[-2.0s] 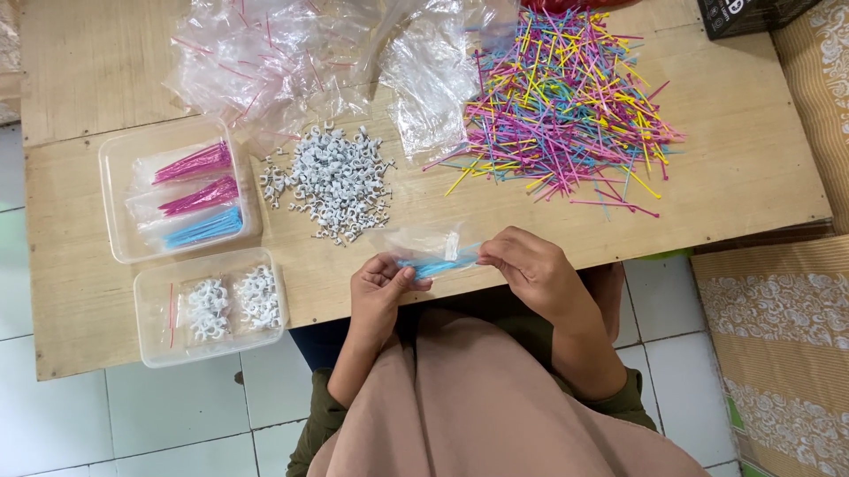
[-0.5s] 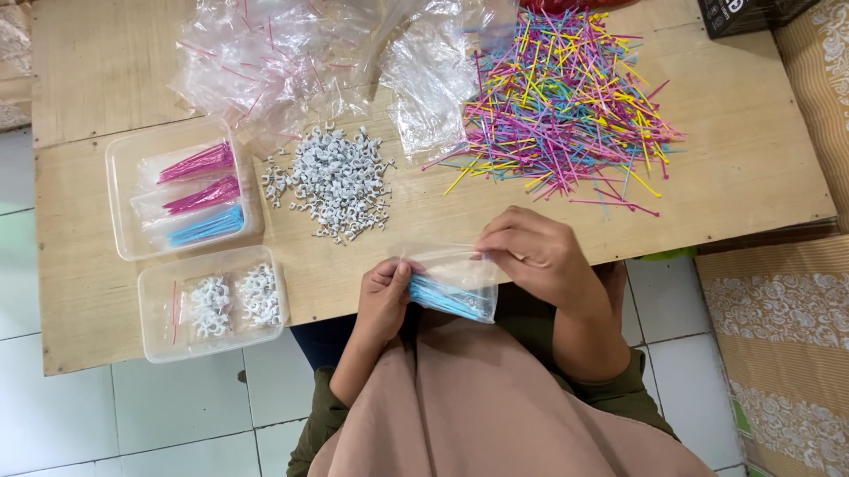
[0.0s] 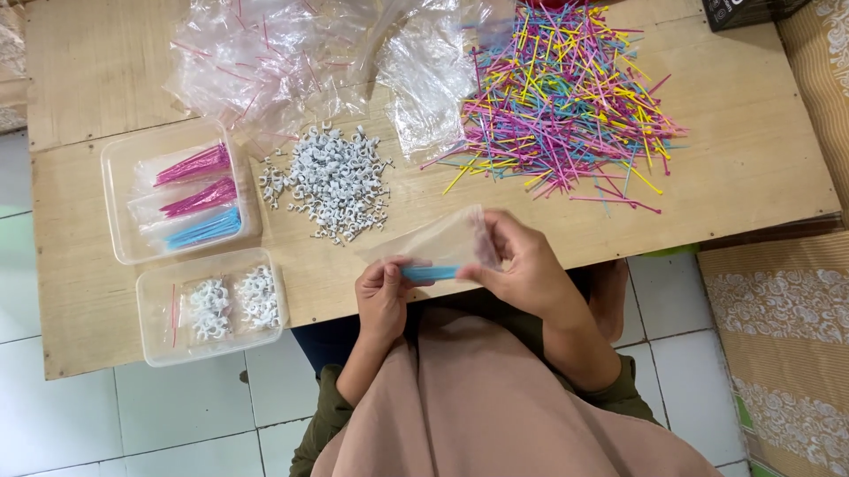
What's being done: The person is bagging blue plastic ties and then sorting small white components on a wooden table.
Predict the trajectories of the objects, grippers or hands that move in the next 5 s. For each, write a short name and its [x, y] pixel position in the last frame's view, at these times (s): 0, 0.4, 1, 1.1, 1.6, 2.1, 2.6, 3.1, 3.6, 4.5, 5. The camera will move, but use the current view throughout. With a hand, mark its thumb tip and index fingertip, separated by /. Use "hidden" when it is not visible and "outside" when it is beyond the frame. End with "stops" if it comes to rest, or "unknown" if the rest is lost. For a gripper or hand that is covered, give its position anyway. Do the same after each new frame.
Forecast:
clear bag of blue plastic ties: [432, 257] [435, 262] [425, 244] [427, 242] [430, 257] [428, 259] [455, 262] [450, 288] [453, 257] [435, 237] [437, 239]
left hand: [389, 264]/[408, 259] [386, 263]/[403, 259] [383, 261]/[399, 253] [394, 263]/[401, 250] [403, 259]/[404, 253] [405, 261]/[400, 260] [428, 276]/[419, 253] [449, 268]/[463, 259] [443, 231]/[449, 218] [459, 242]/[438, 180] [453, 237]/[463, 201]
right hand: [459, 270]/[468, 226] [469, 249]/[483, 249] [472, 244]/[477, 237] [476, 243]/[488, 216] [459, 283]/[461, 287] [478, 279]/[480, 275] [453, 265]/[434, 248] [442, 308]/[433, 305] [451, 264]/[441, 265] [443, 269]/[456, 254] [441, 260]/[446, 257]

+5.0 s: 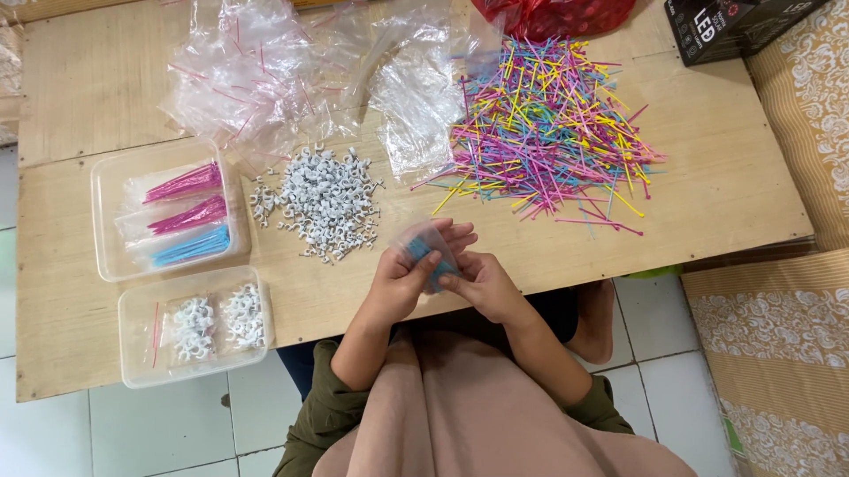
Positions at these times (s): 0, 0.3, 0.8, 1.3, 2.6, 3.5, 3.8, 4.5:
clear bag of blue plastic ties: [426, 254] [423, 257] [398, 263] [336, 260] [283, 154] [109, 193] stops
left hand: [442, 253]/[451, 218] [436, 249]/[450, 223] [388, 235]/[411, 221] [306, 254]/[316, 241] [255, 162]/[252, 154] [354, 252]/[334, 235] [351, 243]/[337, 226] [331, 208]/[321, 189]
right hand: [430, 277]/[435, 273] [427, 278]/[430, 273] [407, 279]/[402, 274] [382, 262]/[372, 258] [322, 154]/[314, 138] [393, 234]/[391, 190] [369, 238]/[361, 215] [350, 205]/[334, 181]

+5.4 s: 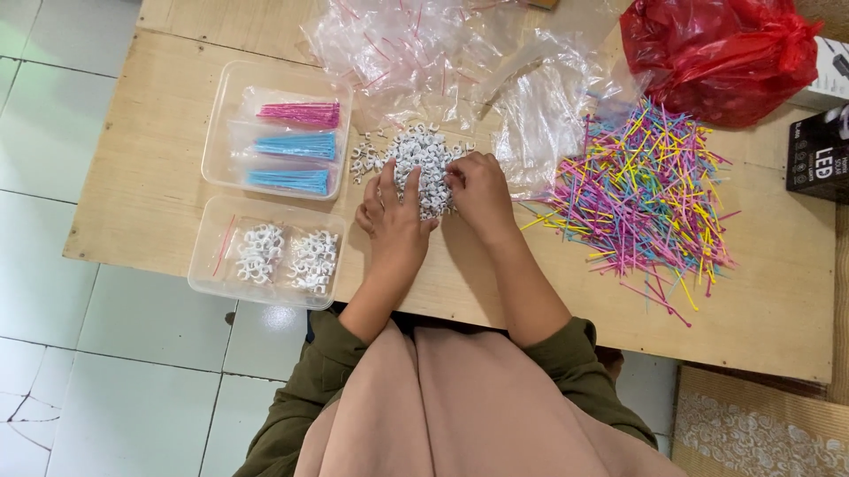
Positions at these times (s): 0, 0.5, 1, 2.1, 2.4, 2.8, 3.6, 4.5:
left hand: [432, 225]/[416, 172] [435, 217]/[423, 180] [445, 262]/[443, 259] [390, 250]/[396, 233] [402, 246]/[400, 221] [431, 247]/[429, 228] [419, 232]/[421, 222] [447, 266]/[447, 248]
right hand: [447, 179]/[447, 171] [462, 169]/[465, 164] [454, 250]/[448, 253] [398, 214]/[401, 215] [400, 207]/[403, 205] [443, 229]/[439, 229] [455, 219]/[452, 213] [479, 242]/[473, 237]

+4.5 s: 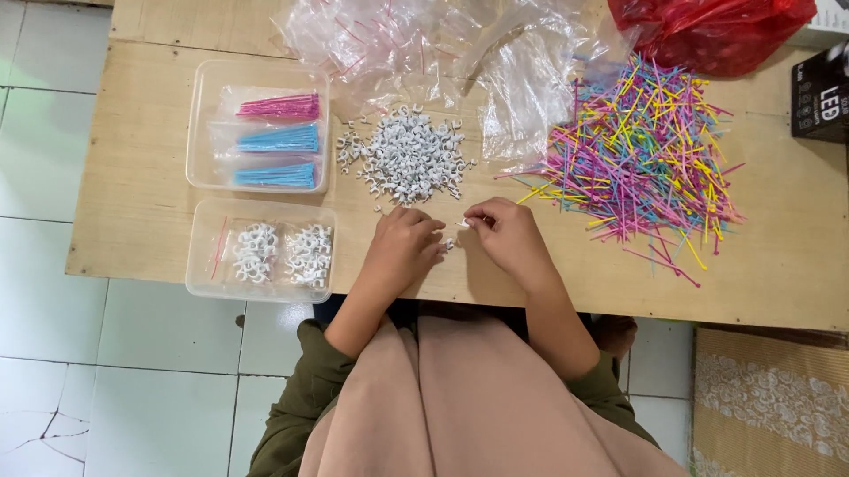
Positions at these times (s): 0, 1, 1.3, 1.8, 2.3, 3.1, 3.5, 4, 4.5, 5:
left hand: [442, 248]/[441, 230] [406, 241]/[391, 217] [393, 234]/[375, 199] [398, 230]/[378, 192] [388, 223]/[369, 187] [444, 263]/[443, 239] [447, 269]/[444, 238] [457, 263]/[453, 237] [426, 212]/[421, 196] [437, 190]/[432, 176]
right hand: [472, 221]/[465, 216] [411, 202]/[409, 197] [383, 188]/[386, 186] [388, 180]/[393, 181] [377, 178]/[382, 174] [472, 245]/[468, 236] [465, 253]/[459, 247] [470, 257]/[464, 238] [463, 172]/[457, 164] [448, 149]/[445, 146]

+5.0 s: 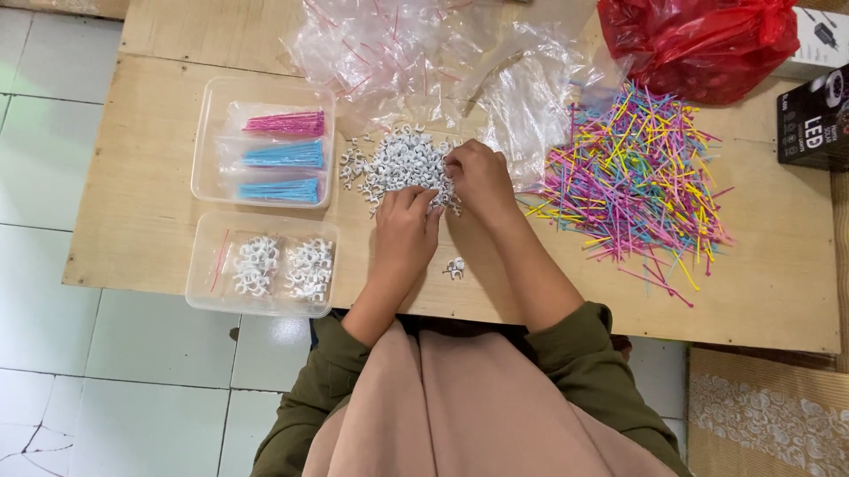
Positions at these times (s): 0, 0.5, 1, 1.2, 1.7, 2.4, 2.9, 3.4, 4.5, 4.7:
left hand: [440, 209]/[435, 195] [453, 222]/[449, 206] [457, 286]/[455, 259] [463, 279]/[464, 258] [462, 227]/[457, 214] [460, 214]/[457, 208] [436, 273]/[436, 268] [431, 236]/[430, 224] [448, 272]/[446, 263] [448, 274]/[445, 266]
right hand: [450, 169]/[448, 166] [453, 214]/[450, 207] [468, 268]/[461, 263] [471, 268]/[465, 262] [474, 192]/[472, 188] [468, 210]/[469, 207] [451, 269]/[449, 267] [448, 210]/[447, 198] [453, 263]/[452, 258] [451, 268]/[449, 263]

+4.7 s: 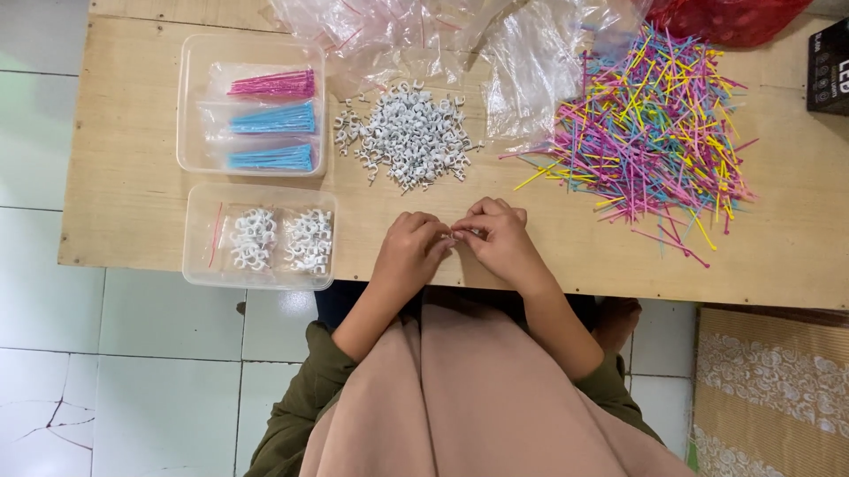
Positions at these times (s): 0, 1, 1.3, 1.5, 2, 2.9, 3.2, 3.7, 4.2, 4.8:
left hand: [451, 242]/[448, 233] [419, 187]/[419, 173] [416, 190]/[419, 176] [423, 206]/[422, 195] [435, 218]/[433, 206] [426, 204]/[426, 188] [446, 220]/[442, 212] [428, 212]/[425, 199] [420, 196]/[418, 183] [447, 238]/[444, 232]
right hand: [455, 235]/[452, 230] [436, 165]/[436, 163] [448, 168]/[444, 163] [457, 209]/[449, 202] [454, 234]/[453, 231] [449, 191]/[451, 190] [460, 216]/[460, 215] [446, 200]/[444, 193] [440, 177]/[438, 174] [453, 234]/[450, 234]

